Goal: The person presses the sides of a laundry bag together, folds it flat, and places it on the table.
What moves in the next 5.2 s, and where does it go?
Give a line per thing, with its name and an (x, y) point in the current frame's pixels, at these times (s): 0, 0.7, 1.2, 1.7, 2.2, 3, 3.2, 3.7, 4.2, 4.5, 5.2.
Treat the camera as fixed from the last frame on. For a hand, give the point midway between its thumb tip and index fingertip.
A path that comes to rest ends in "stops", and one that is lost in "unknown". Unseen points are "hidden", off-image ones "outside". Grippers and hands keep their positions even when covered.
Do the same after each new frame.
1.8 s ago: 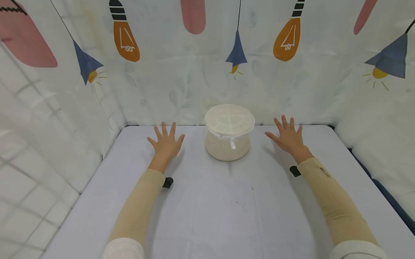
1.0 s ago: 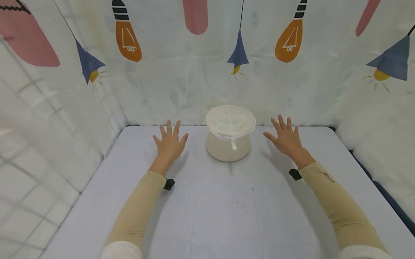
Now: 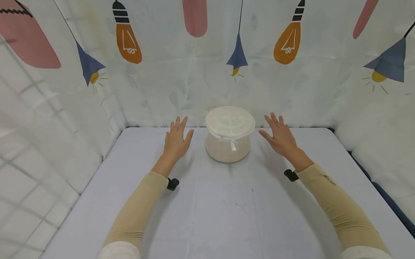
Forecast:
left hand: (183, 123) (184, 121) (185, 120) (186, 118) (189, 118) (193, 118) (194, 118) (198, 119) (199, 120) (200, 120) (200, 123)

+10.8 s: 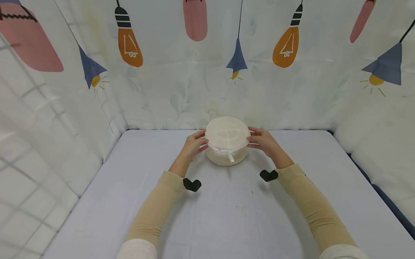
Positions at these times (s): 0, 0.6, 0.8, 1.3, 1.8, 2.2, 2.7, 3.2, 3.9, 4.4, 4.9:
right hand: (242, 133) (242, 134) (242, 134) (241, 135) (241, 136) (241, 137) (240, 138) stops

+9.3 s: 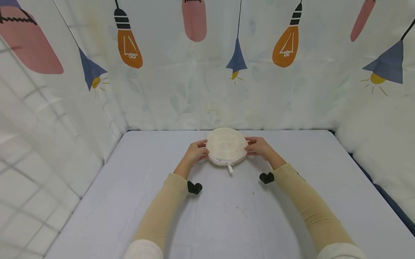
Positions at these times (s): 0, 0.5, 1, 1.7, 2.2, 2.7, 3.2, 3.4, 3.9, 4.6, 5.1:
left hand: (202, 146) (202, 146) (202, 147) (202, 148) (202, 147) (201, 146) (203, 145) (204, 144) (210, 144) unknown
right hand: (239, 145) (240, 144) (240, 144) (240, 146) (240, 145) (240, 143) (238, 141) (236, 141) (230, 142) (227, 147) (225, 148)

